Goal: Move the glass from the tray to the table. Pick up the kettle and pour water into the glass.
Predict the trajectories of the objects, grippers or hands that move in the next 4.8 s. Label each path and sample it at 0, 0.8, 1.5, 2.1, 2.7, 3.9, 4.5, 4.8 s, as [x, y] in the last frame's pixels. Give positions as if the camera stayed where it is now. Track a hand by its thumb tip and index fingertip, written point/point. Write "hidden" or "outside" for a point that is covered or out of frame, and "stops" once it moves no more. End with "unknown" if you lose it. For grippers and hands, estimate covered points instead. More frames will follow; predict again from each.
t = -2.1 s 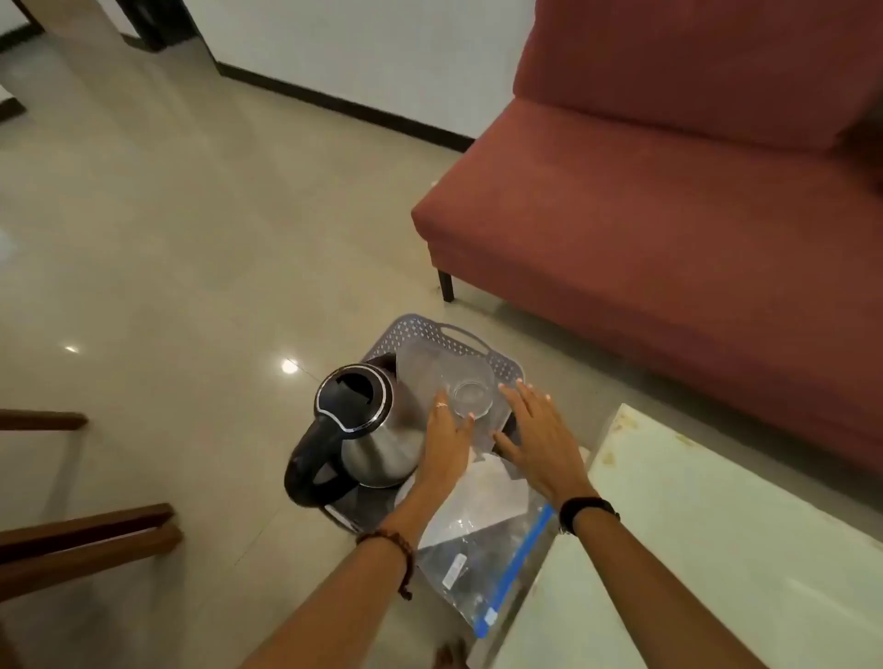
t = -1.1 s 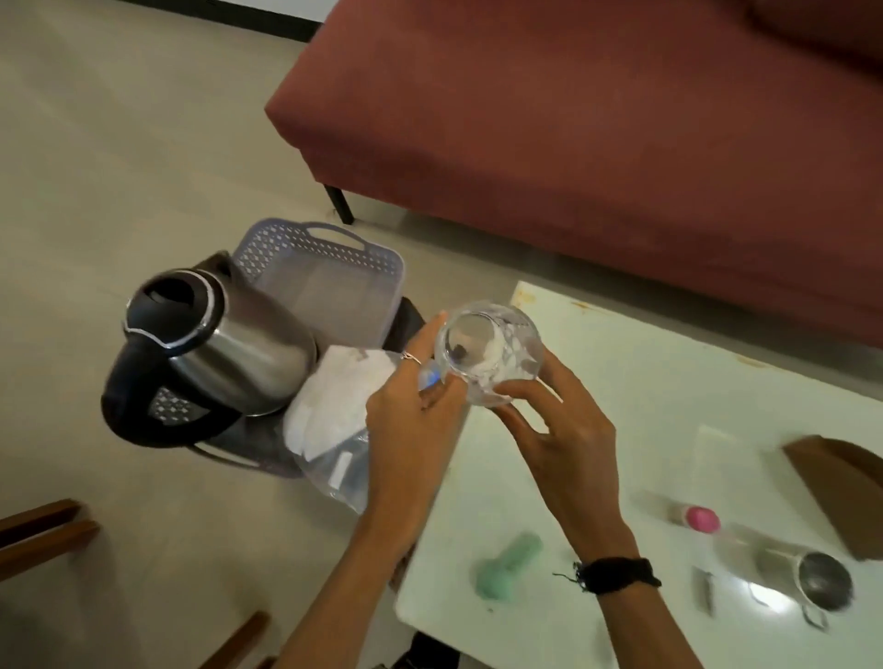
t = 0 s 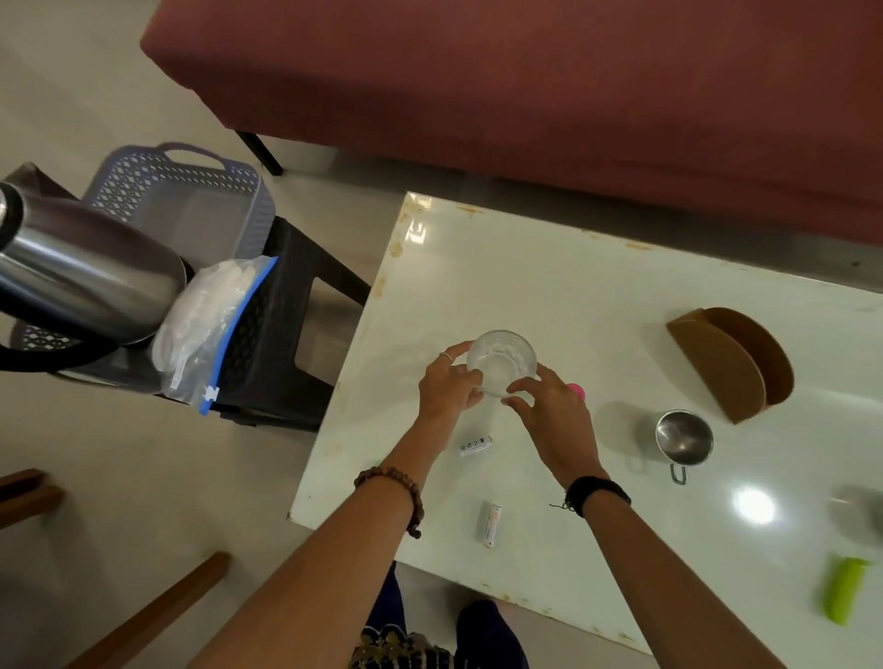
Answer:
steel kettle with black handle: [76, 276] [76, 276] [81, 260] outside [154, 289] [568, 497] [579, 494] [581, 496]
left hand: [478, 379]/[476, 346] [63, 403]/[61, 388] [28, 341]/[60, 349] [17, 359]/[14, 350] [159, 406]/[156, 381] [505, 394]/[489, 332] stops
right hand: [508, 396]/[509, 392] [117, 383]/[109, 371] outside/[4, 298] outside outside/[83, 467] [565, 460]/[596, 520] [555, 440]/[582, 483] [552, 443]/[574, 483]

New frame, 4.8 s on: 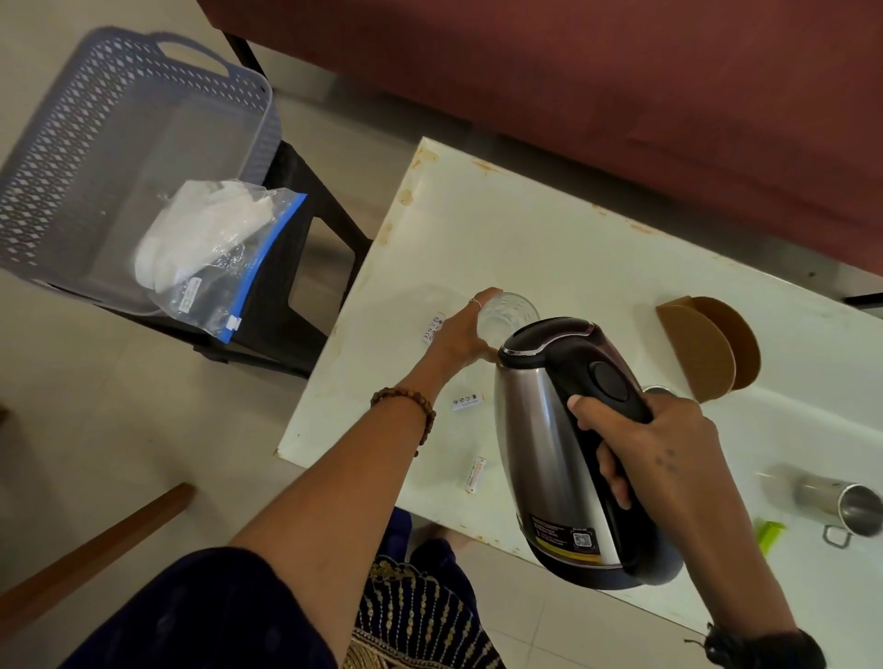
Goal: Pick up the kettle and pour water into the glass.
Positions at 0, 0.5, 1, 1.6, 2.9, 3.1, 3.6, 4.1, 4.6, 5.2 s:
steel kettle with black handle: [579, 451] [584, 458] [588, 459] [592, 466] [591, 472] [594, 471] [598, 474] [610, 483] stops
right hand: [572, 400]/[592, 436] [579, 402]/[594, 435] [581, 405]/[595, 441] [585, 409]/[605, 445] [575, 407]/[583, 437] [580, 410]/[588, 426] [581, 413]/[598, 452] [591, 400]/[617, 471] [586, 404]/[602, 446] [586, 395]/[605, 459]

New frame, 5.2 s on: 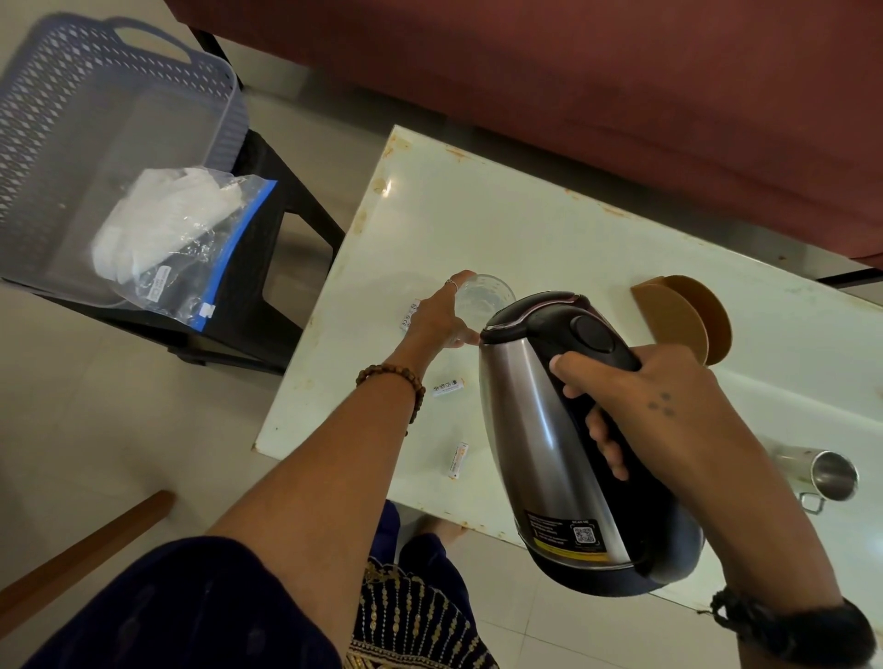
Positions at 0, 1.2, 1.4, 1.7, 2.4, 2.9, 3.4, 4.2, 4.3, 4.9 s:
steel kettle with black handle: [579, 443] [579, 434] [577, 434] [574, 432] [573, 435] [509, 386] [41, 120] [32, 108] [51, 125] [50, 160]
left hand: [475, 342]/[469, 275] [471, 335]/[471, 274] [472, 333]/[470, 273] [470, 334]/[471, 274] [474, 334]/[472, 273] [399, 295]/[412, 282] outside outside outside outside
right hand: [554, 355]/[574, 416] [542, 354]/[551, 389] [541, 354]/[552, 389] [543, 356]/[553, 390] [540, 364]/[551, 397] [498, 375]/[536, 461] outside outside outside outside

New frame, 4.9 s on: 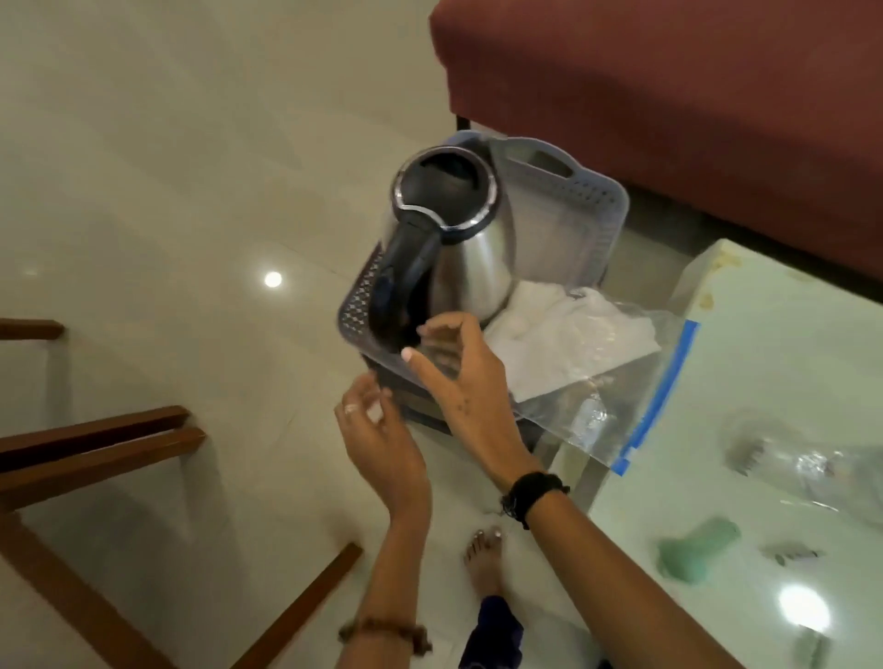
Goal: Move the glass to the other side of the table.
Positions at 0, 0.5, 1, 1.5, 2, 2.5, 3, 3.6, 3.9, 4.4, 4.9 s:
clear drinking glass: [842, 480] [842, 480] [842, 480] [845, 474] outside outside outside outside outside outside outside
left hand: [381, 392]/[374, 369] [839, 521]/[873, 521] outside/[844, 454] outside/[865, 448] outside outside outside outside outside outside [795, 498]/[794, 455]
right hand: [403, 353]/[421, 329] outside outside [874, 515]/outside outside outside outside outside outside outside [882, 537]/[863, 494]

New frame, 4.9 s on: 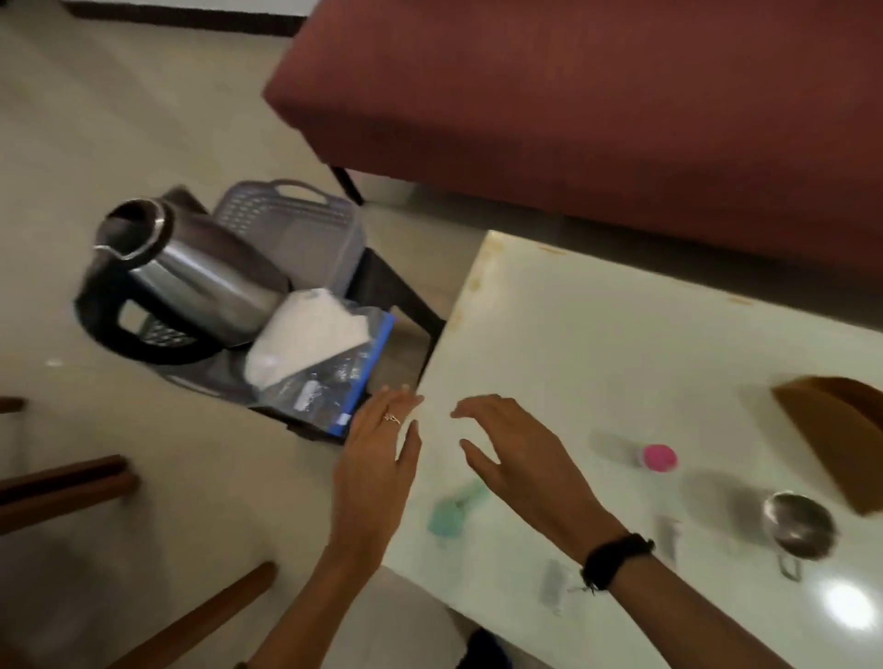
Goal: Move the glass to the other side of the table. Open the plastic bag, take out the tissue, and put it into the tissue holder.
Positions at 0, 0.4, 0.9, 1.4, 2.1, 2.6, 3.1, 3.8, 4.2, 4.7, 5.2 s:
clear plastic bag with blue zipper: [317, 357] [317, 357] [286, 351] [551, 494] [680, 542] [673, 584] [632, 554] [646, 580] [628, 555] [607, 524] [641, 517]
left hand: [415, 426]/[413, 391] [322, 406]/[321, 354] [279, 369]/[284, 328] [504, 425]/[529, 419] [587, 460]/[623, 478] [635, 541]/[653, 530] [633, 522]/[635, 519] [620, 538]/[613, 555] [607, 553]/[609, 569] [653, 568]/[659, 581] [538, 475]/[556, 468]
right hand: [462, 444]/[451, 412] [383, 393]/[343, 349] [352, 363]/[328, 329] [602, 461]/[584, 439] [760, 521]/[752, 501] [746, 507]/[778, 497] [647, 576]/[660, 523] [680, 567]/[703, 559] [683, 558]/[643, 506] [633, 505]/[625, 494] [678, 508]/[687, 523]

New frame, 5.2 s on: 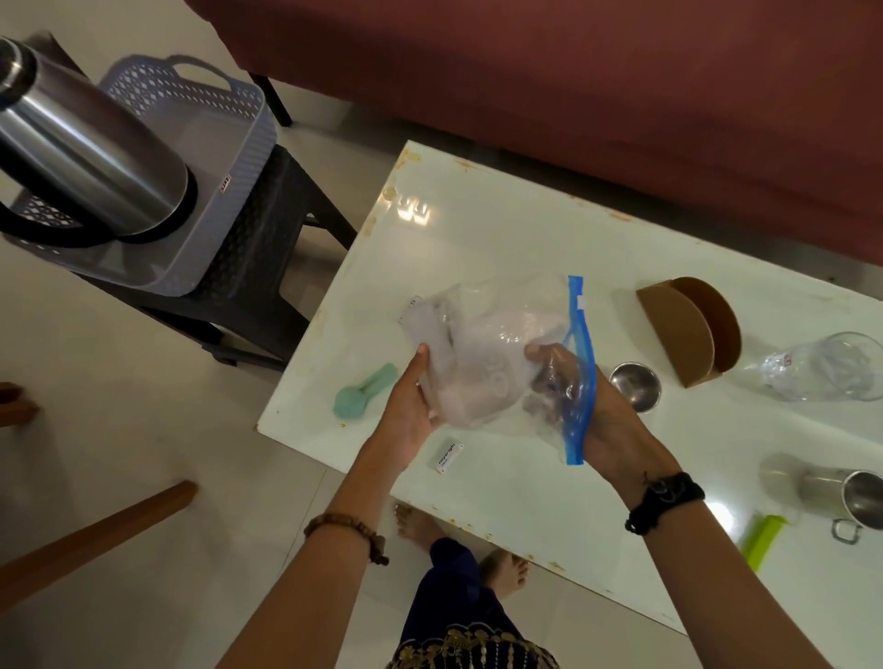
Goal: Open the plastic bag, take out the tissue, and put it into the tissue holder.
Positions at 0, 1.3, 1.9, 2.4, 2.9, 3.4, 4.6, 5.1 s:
clear plastic bag with blue zipper: [499, 361] [399, 358] stops
white tissue sheet: [497, 359] [481, 382] [484, 382] [516, 376] [517, 399] [528, 376] [558, 426] [549, 415]
left hand: [425, 345]/[447, 347] [465, 354]/[509, 354] [468, 354]/[507, 349] [462, 375]/[476, 350] [488, 403]/[489, 357] [456, 361]/[463, 336] [485, 363]/[564, 389] [510, 385]/[561, 381]
right hand: [526, 349]/[527, 352] [530, 422]/[505, 407] [482, 412]/[499, 363] [577, 360]/[559, 374] [568, 401]/[547, 367] [582, 395]/[560, 372] [599, 384]/[588, 365] [561, 483]/[537, 425]

